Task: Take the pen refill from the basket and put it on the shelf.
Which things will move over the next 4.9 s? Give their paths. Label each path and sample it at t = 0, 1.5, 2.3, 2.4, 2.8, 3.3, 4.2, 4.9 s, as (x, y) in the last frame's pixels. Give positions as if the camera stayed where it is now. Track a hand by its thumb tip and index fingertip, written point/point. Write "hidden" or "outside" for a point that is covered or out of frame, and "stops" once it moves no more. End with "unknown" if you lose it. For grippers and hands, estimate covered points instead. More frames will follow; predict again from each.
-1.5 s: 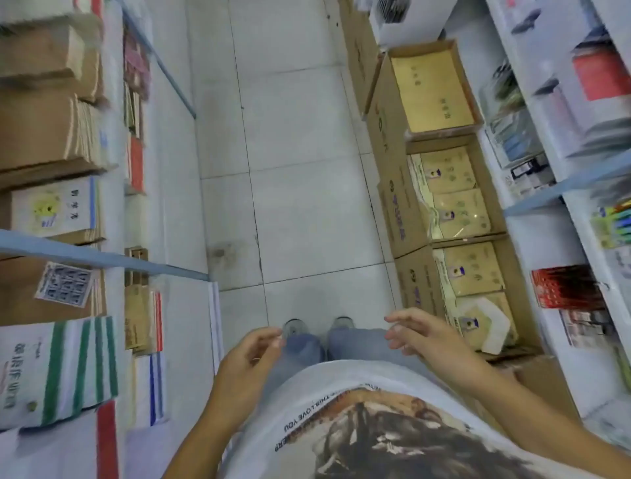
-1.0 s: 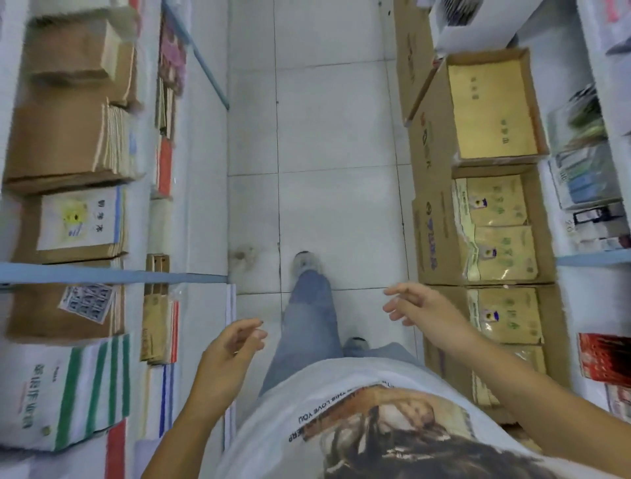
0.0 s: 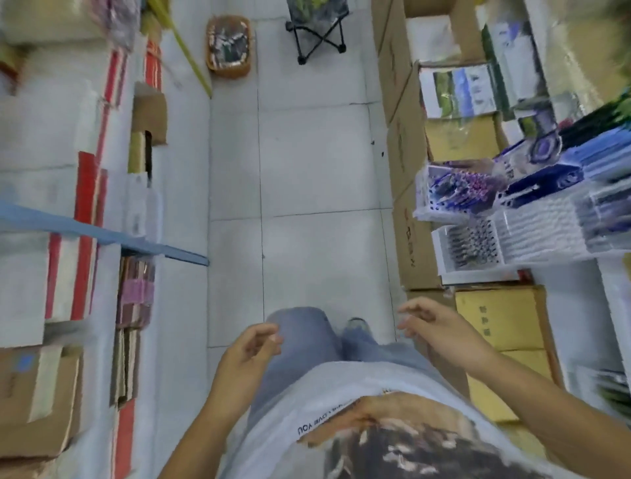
pencil lead refill case: hidden hidden hidden hidden (228, 19) (228, 19) (234, 40) outside
bunch of lead refill cases: hidden hidden hidden hidden hidden hidden (230, 56) outside
left hand: (275, 335)/(281, 330) outside outside outside outside (224, 31)/(223, 34) (231, 57)/(234, 59) outside
right hand: (406, 318)/(396, 313) outside outside outside outside (223, 7)/(222, 12) (236, 41)/(231, 37) outside

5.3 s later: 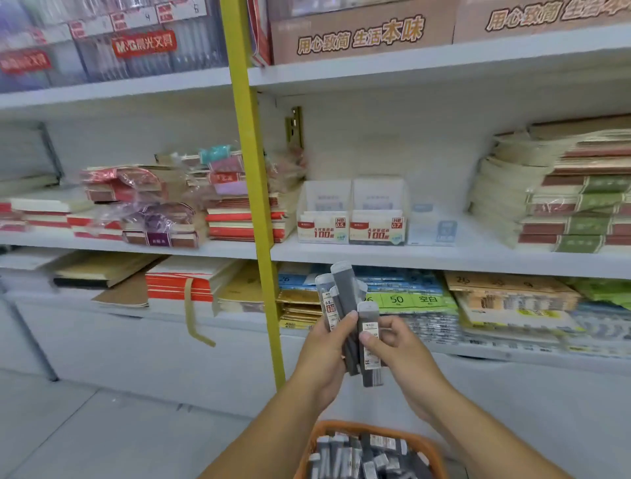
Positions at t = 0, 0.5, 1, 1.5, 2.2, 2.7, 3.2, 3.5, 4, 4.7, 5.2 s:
pencil lead refill case: (370, 343) (349, 214) (313, 179) (313, 201) (307, 192) (307, 192) hidden hidden hidden hidden hidden
pencil lead refill case: hidden hidden hidden hidden (309, 199) (310, 174) (303, 195) (297, 188) (297, 188) (297, 188) hidden
pencil lead refill case: hidden hidden hidden hidden hidden hidden hidden hidden (304, 217) (312, 181) (313, 201)
bunch of lead refill cases: (340, 306) (305, 209) (282, 208) (284, 216) (296, 222) (281, 225) (280, 222) stops
left hand: (353, 314)/(359, 305) (314, 208)/(315, 201) (289, 212)/(287, 209) (295, 219)/(291, 213) (309, 223)/(307, 217) (294, 225)/(290, 219) (291, 221)/(287, 217) (297, 223)/(291, 216) (294, 217)/(294, 210) stops
right hand: (360, 333)/(364, 324) (339, 207)/(344, 178) (315, 166)/(318, 160) (314, 185)/(312, 180) (318, 193)/(317, 190) (330, 173)/(326, 157) (310, 190)/(312, 183) (302, 187)/(301, 186) (305, 197)/(306, 194) (313, 170)/(310, 161) (310, 184)/(308, 176)

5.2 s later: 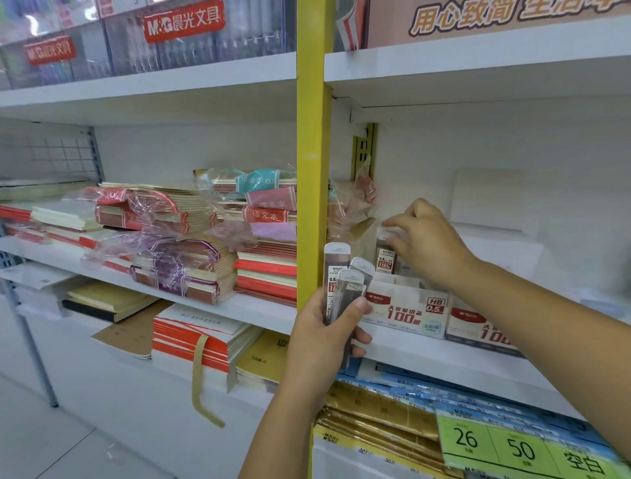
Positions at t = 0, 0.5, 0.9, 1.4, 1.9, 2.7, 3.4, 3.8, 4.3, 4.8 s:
pencil lead refill case: hidden (394, 282) (394, 277) (387, 250) (385, 256) stops
pencil lead refill case: hidden (356, 297) (350, 295) (335, 293) (360, 295) (400, 270) (407, 260) (409, 266) hidden hidden
pencil lead refill case: hidden hidden hidden hidden (344, 273) (351, 283) (351, 281) (371, 280) (414, 251) (411, 258)
bunch of lead refill cases: (344, 289) (359, 276) (353, 275) (335, 275) hidden hidden hidden hidden hidden hidden
left hand: (363, 295)/(363, 286) (378, 288)/(385, 282) (366, 285)/(378, 285) (345, 295)/(359, 297) (363, 292)/(368, 278) (362, 293)/(371, 283) (351, 286)/(363, 284) (369, 285)/(382, 279) (391, 310)/(382, 267) (393, 315)/(385, 269)
right hand: (388, 232)/(383, 220) (405, 237)/(396, 239) (409, 253)/(400, 234) (386, 228)/(386, 220) (379, 243)/(368, 241) (413, 243)/(413, 233) (401, 239)/(406, 229) (386, 244)/(373, 229) (420, 230)/(412, 219) (419, 228)/(412, 204)

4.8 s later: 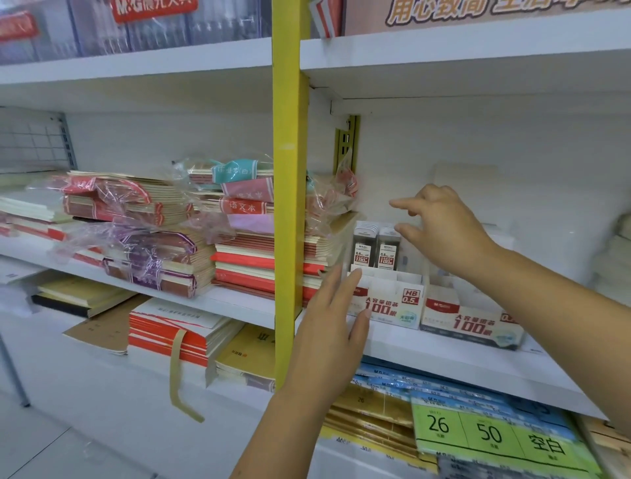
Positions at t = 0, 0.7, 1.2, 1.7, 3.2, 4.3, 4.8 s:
bunch of lead refill cases: hidden hidden outside outside outside (337, 307) (335, 291)
pencil lead refill case: hidden hidden outside outside outside (474, 269) (390, 235)
pencil lead refill case: hidden hidden hidden hidden hidden (354, 296) (349, 284)
left hand: (369, 306)/(362, 261) outside outside outside outside (372, 307)/(366, 301) (357, 288)/(352, 282)
right hand: (396, 220)/(390, 197) outside outside outside outside (466, 252)/(486, 232) (388, 218)/(392, 202)

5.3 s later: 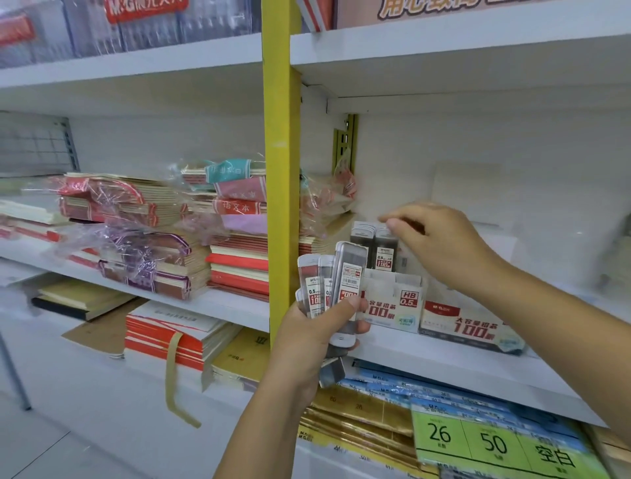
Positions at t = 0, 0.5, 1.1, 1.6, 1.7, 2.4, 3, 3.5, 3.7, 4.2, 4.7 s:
bunch of lead refill cases: (330, 294) (336, 304) (311, 290) (316, 285) (313, 283) (316, 288) (343, 306) (334, 304) (337, 304) (345, 307) (337, 306)
pencil lead refill case: (348, 288) (372, 297) (381, 312) (399, 215) (395, 219) (386, 253) stops
pencil lead refill case: hidden hidden (328, 271) (334, 271) (331, 269) (333, 275) (384, 284) (409, 249) (409, 254) (410, 258) (411, 263)
pencil lead refill case: hidden hidden hidden hidden hidden hidden hidden (343, 297) (347, 297) (367, 302) (429, 220)
left hand: (357, 296)/(354, 284) (363, 299)/(366, 298) (342, 297)/(328, 292) (343, 291)/(339, 285) (341, 290)/(335, 284) (344, 298)/(339, 292) (375, 304)/(377, 303) (347, 295)/(355, 295) (350, 294)/(356, 289) (371, 298)/(376, 295) (354, 290)/(363, 309)
right hand: (385, 222)/(374, 215) (380, 271)/(377, 243) (399, 316)/(399, 298) (393, 217)/(382, 184) (387, 220)/(388, 175) (380, 240)/(377, 226) (391, 261)/(393, 243) (408, 233)/(403, 216) (405, 230)/(410, 227) (376, 266)/(365, 245) (439, 203)/(440, 191)

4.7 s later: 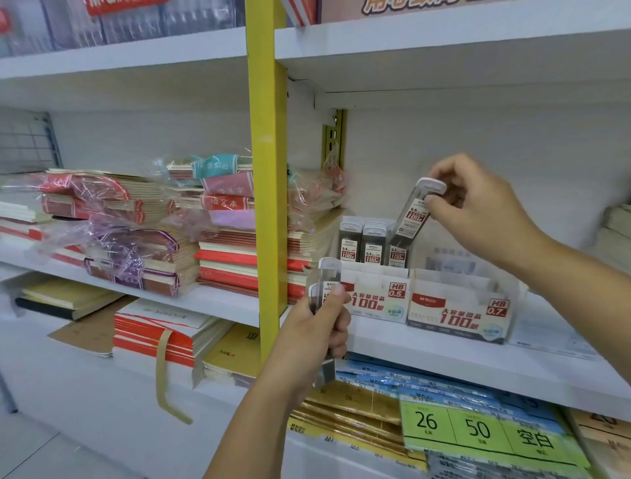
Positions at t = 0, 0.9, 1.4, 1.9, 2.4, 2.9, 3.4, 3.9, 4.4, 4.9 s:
pencil lead refill case: (415, 213) (404, 240) (397, 256) hidden hidden hidden hidden hidden hidden hidden
pencil lead refill case: hidden (352, 293) (415, 215) (396, 246) (395, 252) (394, 258) hidden hidden hidden hidden
pencil lead refill case: hidden (334, 325) (335, 318) (330, 309) (346, 302) (402, 225) (397, 248) (413, 276) hidden hidden
left hand: (342, 283)/(352, 302) (356, 291)/(361, 280) (339, 287)/(350, 279) (339, 296)/(345, 282) (355, 291)/(348, 281) (378, 304)/(363, 257) (374, 305)/(363, 259) (367, 469)/(367, 427) outside outside
right hand: (425, 197)/(426, 184) (363, 260)/(351, 234) (423, 203)/(425, 185) (397, 225)/(398, 217) (360, 254)/(347, 242) (412, 203)/(401, 190) (397, 227)/(397, 224) (433, 415)/(424, 414) outside outside

